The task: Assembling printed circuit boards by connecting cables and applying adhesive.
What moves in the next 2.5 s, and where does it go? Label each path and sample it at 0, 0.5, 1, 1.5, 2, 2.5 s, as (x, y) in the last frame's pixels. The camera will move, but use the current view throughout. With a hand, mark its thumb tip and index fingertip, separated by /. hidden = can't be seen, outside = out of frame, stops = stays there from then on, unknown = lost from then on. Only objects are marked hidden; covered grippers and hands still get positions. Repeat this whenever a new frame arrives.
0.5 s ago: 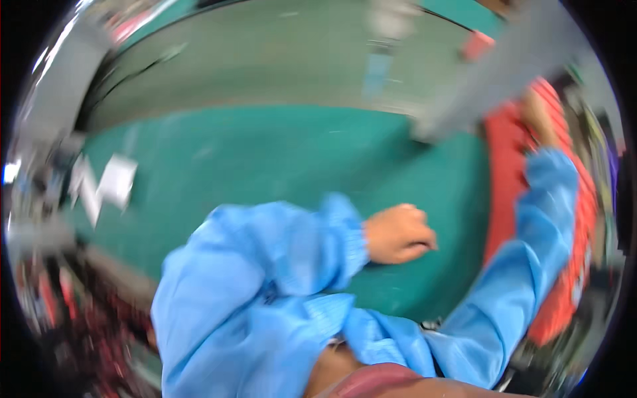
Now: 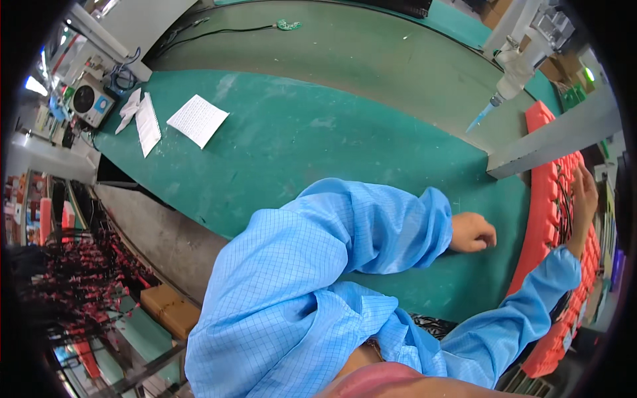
black cable with small green circuit board: (227, 31) (227, 31) (244, 33) (352, 82) (344, 87) (348, 50)
left hand: (482, 249)/(486, 250) (332, 32)/(326, 24) (328, 44)/(335, 26) (429, 190)/(442, 182) (294, 119)/(311, 95) (206, 46)/(206, 33)
right hand: (578, 171)/(579, 164) (404, 230)/(401, 217) (387, 215)/(384, 205) (468, 216)/(484, 198) (387, 235)/(379, 214) (370, 205)/(360, 189)

